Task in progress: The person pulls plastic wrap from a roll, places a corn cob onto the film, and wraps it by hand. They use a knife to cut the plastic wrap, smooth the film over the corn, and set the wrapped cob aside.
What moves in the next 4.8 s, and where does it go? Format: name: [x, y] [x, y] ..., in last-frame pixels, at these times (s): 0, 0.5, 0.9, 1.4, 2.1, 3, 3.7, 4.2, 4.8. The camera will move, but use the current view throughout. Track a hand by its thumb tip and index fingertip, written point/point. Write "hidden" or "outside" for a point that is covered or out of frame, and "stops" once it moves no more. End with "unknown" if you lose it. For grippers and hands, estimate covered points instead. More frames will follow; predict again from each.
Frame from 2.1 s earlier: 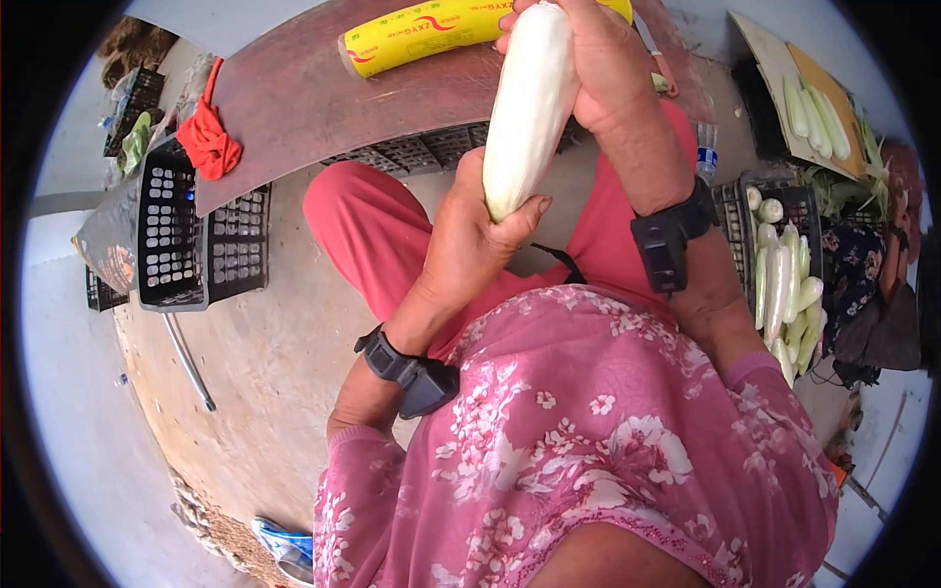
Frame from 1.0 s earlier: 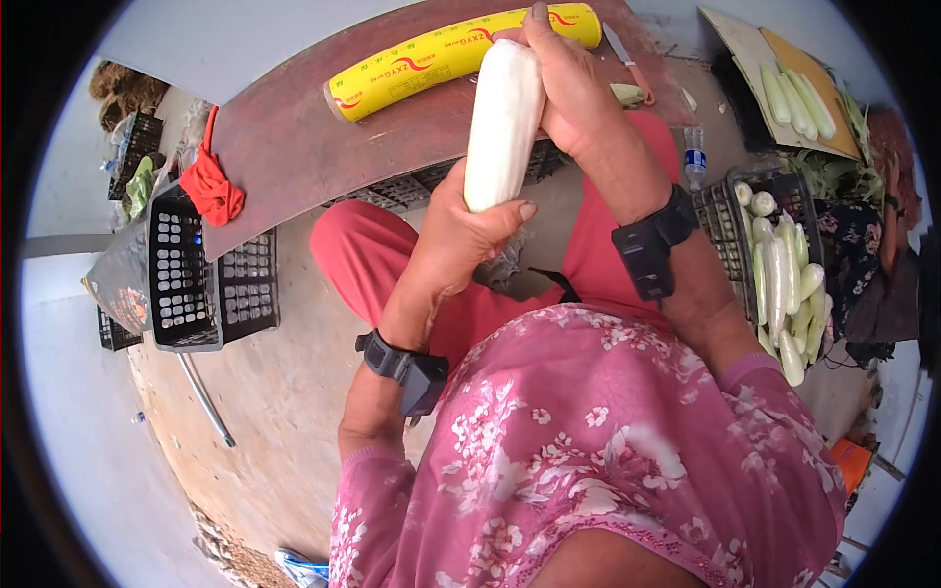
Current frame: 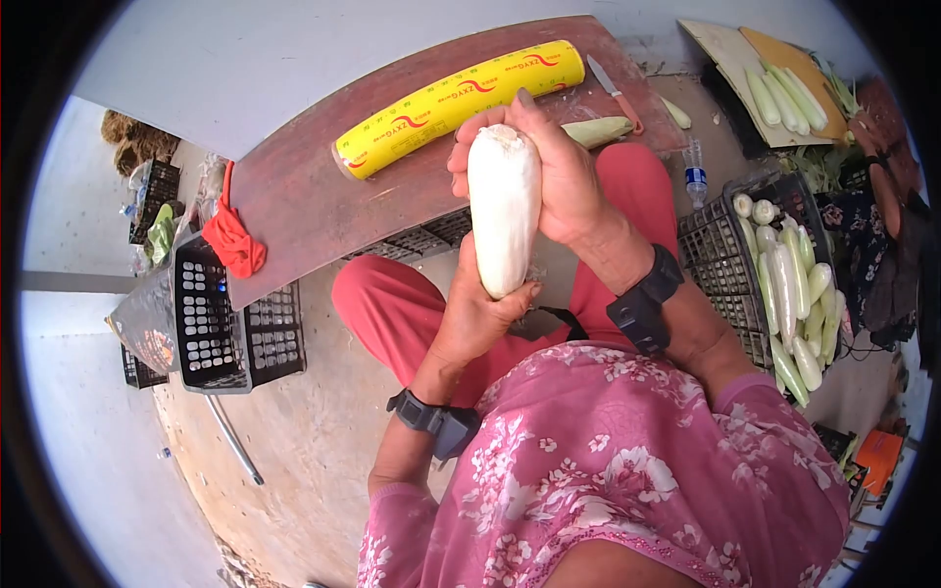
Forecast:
white wrapped corn cob: [504, 207] [473, 211] [476, 215] [481, 197] [481, 211] [480, 250] [507, 275] [497, 286] [487, 296]
left hand: [536, 288]/[502, 227] [521, 321]/[524, 257] [534, 312]/[521, 247] [510, 260]/[481, 190] [512, 269]/[514, 241] [520, 325]/[514, 273] [509, 370]/[528, 309] [503, 377]/[527, 312] [493, 384]/[526, 318]
right hand: [529, 90]/[463, 135] [508, 137]/[435, 124] [460, 181]/[438, 122] [467, 145]/[461, 94] [467, 285]/[439, 103] [470, 269]/[416, 163] [516, 167]/[432, 169] [534, 322]/[473, 236] [531, 338]/[450, 261]

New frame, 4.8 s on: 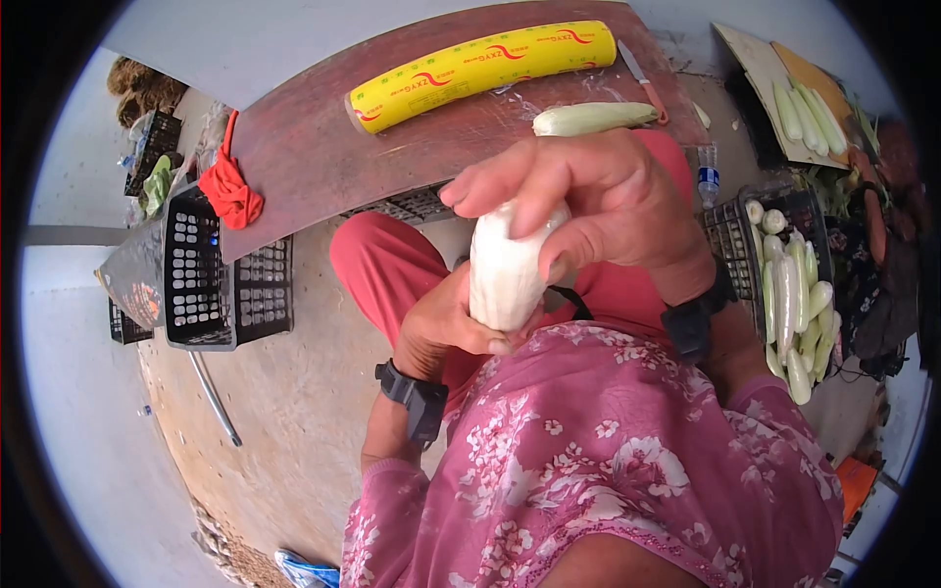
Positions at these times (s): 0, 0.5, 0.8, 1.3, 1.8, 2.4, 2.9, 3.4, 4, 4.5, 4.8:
white wrapped corn cob: [512, 262] [507, 247] [515, 213] [523, 178] [507, 167] [530, 171] [546, 160] [544, 167] [545, 182] [530, 153] [535, 139]
left hand: [504, 358]/[542, 291] [493, 349]/[550, 289] [532, 312]/[539, 242] [539, 286]/[519, 199] [518, 283]/[532, 226] [508, 283]/[546, 222] [461, 210]/[486, 176] [560, 263]/[543, 215] [555, 286]/[553, 227] [536, 240]/[527, 231] [546, 219]/[537, 228]
right hand: [566, 310]/[484, 215] [526, 199]/[446, 169] [518, 124]/[479, 137] [558, 63]/[503, 77] [570, 48]/[486, 70] [570, 59]/[521, 70] [598, 53]/[552, 57] [582, 77]/[535, 78] [611, 63]/[508, 86] [517, 197]/[510, 175] [521, 178]/[532, 151]

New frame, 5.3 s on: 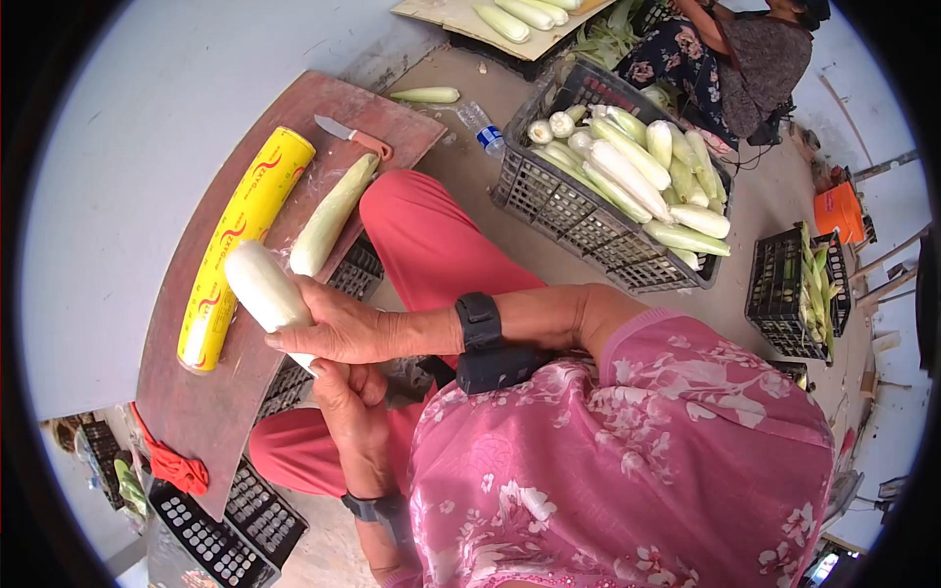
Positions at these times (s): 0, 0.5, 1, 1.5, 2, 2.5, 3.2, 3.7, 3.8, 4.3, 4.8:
white wrapped corn cob: [273, 301] [271, 288] [291, 249] [470, 59] [593, 89] hidden hidden hidden hidden hidden hidden
pale green corn cob: [332, 215] [332, 215] [332, 215] [332, 215] [332, 215] [332, 215] [313, 237] [306, 259] [312, 255] [304, 237] [308, 223]
left hand: [308, 368]/[343, 363] [320, 362]/[343, 368] [338, 313]/[357, 335] [380, 339]/[383, 353] [343, 330]/[350, 338] [336, 327]/[342, 338] [337, 327]/[342, 335] [333, 296]/[299, 286] [343, 281]/[308, 266] [324, 267]/[298, 244] [339, 241]/[319, 221]
right hand: [275, 343]/[271, 289] [268, 326]/[264, 294] [301, 316]/[303, 308] [463, 86]/[479, 84] [592, 97]/[595, 99] [562, 103]/[565, 91] [343, 241]/[311, 229] [353, 244]/[318, 239] [353, 243]/[317, 238] [267, 208]/[241, 188] [280, 203]/[238, 194]

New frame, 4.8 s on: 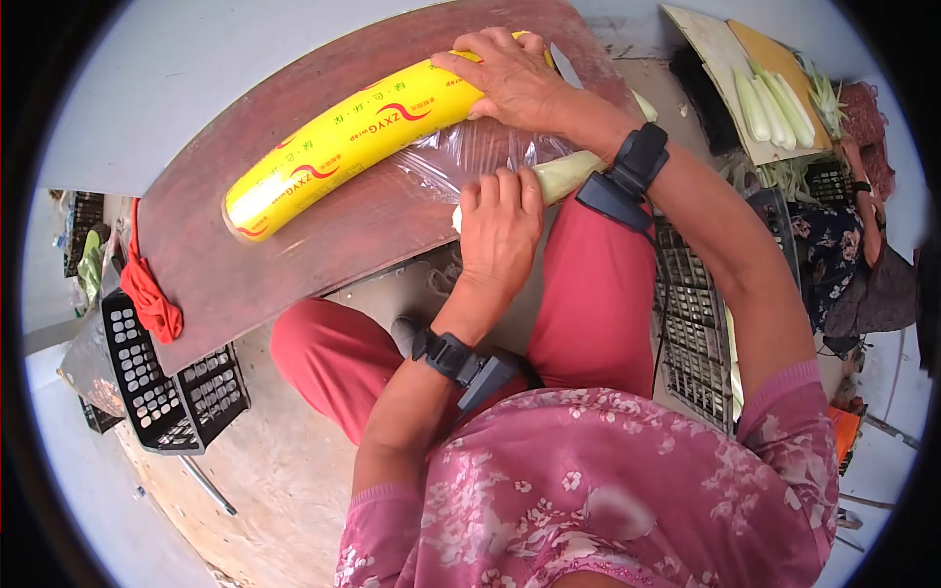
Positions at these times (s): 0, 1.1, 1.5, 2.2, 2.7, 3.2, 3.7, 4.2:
pale green corn cob: [540, 184] [533, 184] [537, 187] [537, 190] [536, 186] [526, 185] [506, 180] [498, 206]
yellow plastic wrap roll: [382, 125] [386, 119] [386, 119] [386, 119] [388, 155] [383, 147] [372, 79] [369, 75]
left hand: [526, 208]/[522, 171] [524, 218]/[518, 164] [523, 217]/[520, 166] [516, 220]/[518, 174] [517, 221]/[515, 167] [505, 216]/[508, 165] [480, 205]/[484, 156] [468, 229]/[478, 175]
right hand: [476, 108]/[437, 61] [560, 135]/[565, 134] [574, 141]/[575, 143] [588, 144]/[594, 144] [493, 138]/[453, 77] [480, 113]/[418, 74] [449, 89]/[419, 24] [446, 81]/[419, 17]

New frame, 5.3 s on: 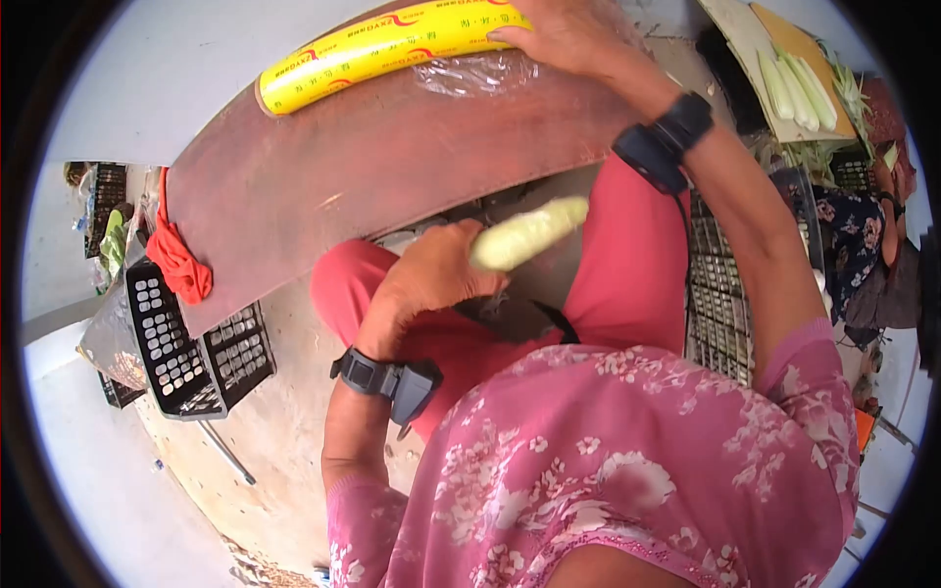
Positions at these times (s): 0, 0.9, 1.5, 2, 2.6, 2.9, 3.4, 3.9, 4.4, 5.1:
pale green corn cob: [512, 241] [470, 274] [476, 252] [510, 279] [513, 312] [512, 333] [499, 327] [476, 302] [475, 295] [518, 254]
piece of clear plastic film: [522, 235] [496, 328] [527, 265] [570, 255] [590, 275] [584, 292] [578, 276] [540, 249] [538, 259] [546, 220]
left hand: [504, 283]/[484, 248] [491, 311]/[466, 288] [477, 296]/[439, 264] [530, 331]/[489, 275] [517, 378]/[494, 286] [485, 385]/[496, 317] [442, 361]/[523, 316] [412, 316]/[525, 301] [415, 300]/[516, 277] [548, 334]/[504, 280]
right hand: [503, 35]/outside [575, 262]/[533, 240] [549, 223]/[545, 227] [575, 178]/[581, 175] [570, 191]/[564, 189] [590, 196]/[577, 201] [582, 164]/[558, 148] [553, 143]/[527, 134] [554, 186]/[490, 203] [549, 261]/[482, 205]

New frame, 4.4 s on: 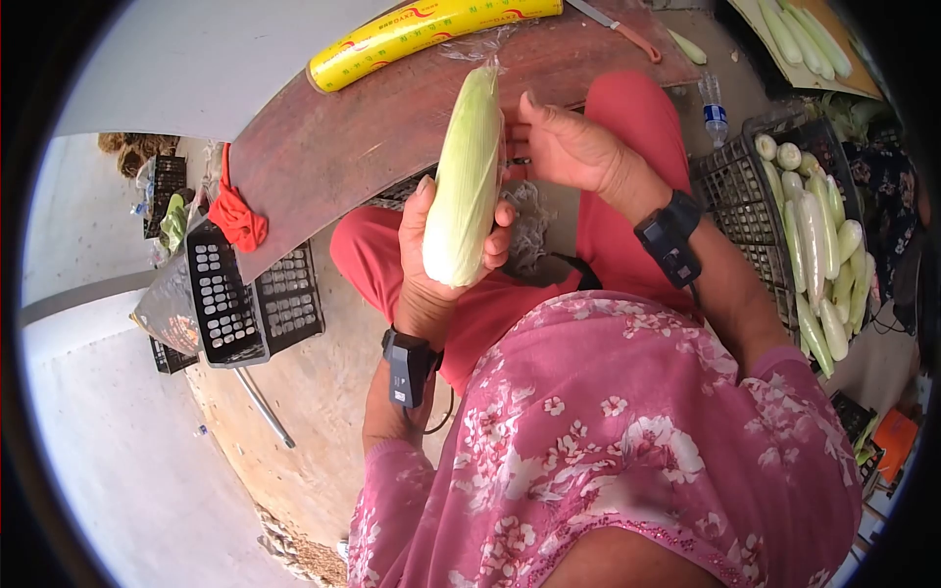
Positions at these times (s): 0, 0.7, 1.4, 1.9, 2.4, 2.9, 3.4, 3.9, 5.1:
pale green corn cob: [465, 179] [498, 143] [494, 127] [471, 140] [432, 147] [319, 180] [330, 177] [444, 113] [479, 93]
piece of clear plastic film: [490, 118] [513, 93] [516, 90] [517, 121] [534, 112] [547, 214] [595, 184] stops
left hand: [412, 178]/[504, 170] [535, 217]/[499, 180] [525, 192]/[478, 143] [459, 181]/[491, 156] [442, 197]/[466, 154] [346, 210]/[345, 169] [366, 211]/[362, 173] [451, 187]/[438, 131] [465, 99]/[463, 78]
right hand: [527, 93]/[485, 119] [510, 130]/[468, 111] [488, 100]/[476, 88] [507, 93]/[491, 98] [517, 66]/[509, 74] [528, 204]/[524, 199] [531, 168]/[527, 159] [479, 108]/[465, 83] [525, 30]/[517, 27]

